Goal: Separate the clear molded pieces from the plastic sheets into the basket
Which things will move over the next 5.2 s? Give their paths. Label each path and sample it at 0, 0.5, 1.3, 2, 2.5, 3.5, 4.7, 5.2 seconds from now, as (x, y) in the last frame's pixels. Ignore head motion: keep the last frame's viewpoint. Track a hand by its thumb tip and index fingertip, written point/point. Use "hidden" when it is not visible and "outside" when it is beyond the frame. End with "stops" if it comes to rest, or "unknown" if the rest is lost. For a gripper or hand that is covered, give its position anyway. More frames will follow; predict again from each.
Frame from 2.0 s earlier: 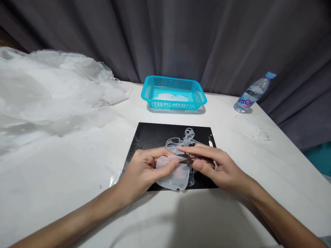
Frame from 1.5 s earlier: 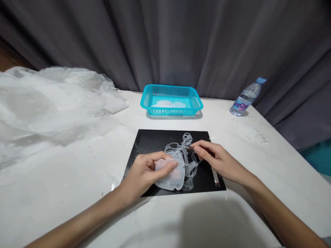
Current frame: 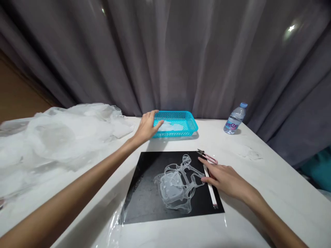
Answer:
white craft knife: (211, 188) (207, 171) (181, 182) (189, 201) (186, 201) (188, 212) (185, 221) (186, 212)
clear molded piece: (171, 186) (175, 187) (171, 180) (176, 181) (173, 180) (175, 179) (172, 180) (171, 174)
stringy clear plastic sheet remnant: (187, 179) (189, 182) (181, 178) (181, 169) (179, 168) (181, 168) (177, 170) (173, 165)
left hand: (166, 122)/(163, 117) (171, 198)/(180, 186) (164, 181)/(166, 176) (174, 199)/(179, 179) (169, 196)/(174, 180) (169, 196)/(175, 182) (167, 185)/(158, 184) (171, 185)/(170, 196)
right hand: (203, 176)/(198, 160) (212, 177)/(202, 161) (192, 182)/(187, 162) (179, 198)/(176, 196) (176, 198)/(176, 199) (178, 198)/(177, 203) (180, 197)/(170, 195) (179, 191)/(173, 192)

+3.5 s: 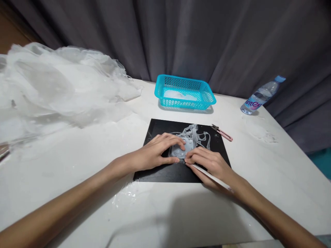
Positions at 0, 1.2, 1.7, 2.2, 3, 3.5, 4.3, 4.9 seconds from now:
white craft knife: (209, 176) (204, 185) (209, 177) (214, 176) (236, 147) (216, 169) (204, 173) (209, 170)
clear molded piece: (182, 147) (180, 148) (179, 143) (180, 142) (195, 149) (180, 151) (177, 149) (177, 151)
stringy clear plastic sheet remnant: (195, 136) (192, 137) (187, 133) (188, 132) (198, 134) (200, 139) (199, 138) (200, 134)
left hand: (179, 161)/(185, 149) (179, 151)/(169, 149) (184, 152)/(180, 161) (187, 152)/(186, 159) (189, 157)/(183, 139) (189, 148)/(181, 150) (191, 155)/(182, 145) (191, 157)/(181, 148)
right hand: (191, 163)/(188, 168) (191, 163)/(181, 161) (192, 157)/(187, 158) (194, 158)/(190, 158) (210, 147)/(208, 149) (204, 149)/(203, 144) (189, 163)/(197, 153) (197, 153)/(195, 147)

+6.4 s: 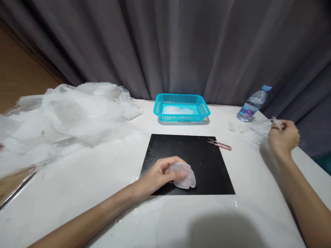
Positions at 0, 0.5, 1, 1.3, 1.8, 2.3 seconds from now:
pink thread snips: (220, 145) (220, 145) (220, 145) (220, 145) (214, 136) (195, 128)
white craft knife: hidden (205, 150) (214, 144) (216, 144) (214, 144) (195, 135)
clear molded piece: (183, 175) (156, 154) (160, 121) (162, 104) (174, 98) (174, 98)
left hand: (188, 173)/(187, 173) (156, 156)/(161, 147) unknown

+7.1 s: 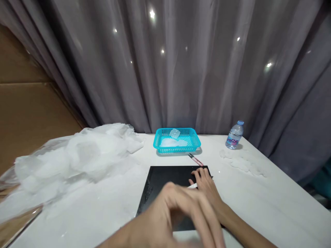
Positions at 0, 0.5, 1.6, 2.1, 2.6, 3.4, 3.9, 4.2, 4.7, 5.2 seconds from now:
white craft knife: (193, 186) (192, 188) (200, 195) (207, 180) (191, 227) (213, 220) (203, 220) (233, 237) (207, 185) (200, 179)
clear molded plastic sheet: hidden hidden (172, 195) (174, 193) (170, 197) (185, 202) (181, 202) (191, 204) (193, 203) (194, 204)
left hand: (211, 231)/(210, 229) (134, 179)/(128, 183) (168, 175)/(164, 167) (170, 176)/(162, 185) (170, 181)/(162, 185) (172, 224)/(155, 227) (181, 190)/(180, 170) (183, 192)/(178, 174) (181, 184)/(182, 171) (183, 187)/(182, 171)
right hand: (193, 179)/(192, 175) (193, 180)/(192, 176) (196, 188)/(196, 184) (202, 173)/(204, 176) (183, 210)/(181, 207) (202, 222)/(198, 200) (193, 207)/(194, 208) outside/(202, 233) (203, 181)/(195, 183) (186, 177)/(186, 177)

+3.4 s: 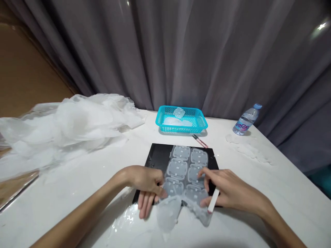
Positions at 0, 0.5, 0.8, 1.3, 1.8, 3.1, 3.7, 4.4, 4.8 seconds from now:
white craft knife: (214, 200) (203, 199) (237, 220) (210, 166) (202, 160) (201, 163) (201, 165) (198, 168) (202, 152)
clear molded plastic sheet: (185, 181) (180, 180) (191, 184) (192, 182) stops
clear molded piece: (180, 152) (181, 152) (181, 152) (181, 153) (181, 152) (181, 153) (181, 153) (179, 154) (185, 144)
left hand: (170, 201)/(152, 202) (180, 169)/(180, 149) (183, 171)/(178, 153) (181, 164)/(183, 151) (182, 166)/(183, 151) (183, 167)/(181, 155) (184, 167)/(181, 156) (183, 167)/(180, 152) (182, 167)/(180, 145)
right hand: (202, 200)/(199, 180) (194, 187)/(195, 187) (219, 235)/(202, 211) (207, 163)/(197, 164) (187, 157)/(187, 157) (184, 162)/(185, 163) (186, 162)/(187, 165) (183, 163)/(180, 159) (192, 141)/(190, 143)

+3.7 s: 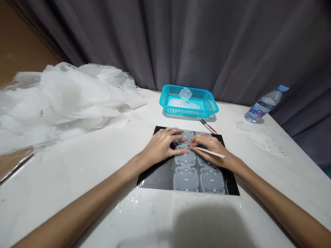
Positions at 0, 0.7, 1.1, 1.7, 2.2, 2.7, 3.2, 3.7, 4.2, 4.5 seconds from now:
white craft knife: (208, 152) (204, 154) (210, 137) (230, 130) (215, 154) (209, 165) (206, 165) (213, 148) (213, 152) (209, 152)
clear molded piece: (186, 138) (184, 138) (191, 127) (202, 134) (183, 137) (180, 135) (180, 134) (176, 140) (176, 135) (176, 137)
left hand: (189, 152)/(186, 141) (188, 152)/(184, 137) (187, 152)/(185, 129) (188, 141)/(188, 141) (188, 134)/(188, 133) (187, 135)/(180, 131) (189, 134)/(185, 134) (181, 150)/(179, 143) (186, 137)/(180, 138) (186, 136)/(175, 133)
right hand: (191, 147)/(192, 150) (188, 148)/(185, 143) (199, 125)/(197, 127) (205, 123)/(200, 124) (197, 136)/(193, 133) (194, 141)/(196, 147) (190, 142)/(190, 144) (203, 134)/(204, 139) (199, 133)/(196, 135) (191, 135)/(185, 134)

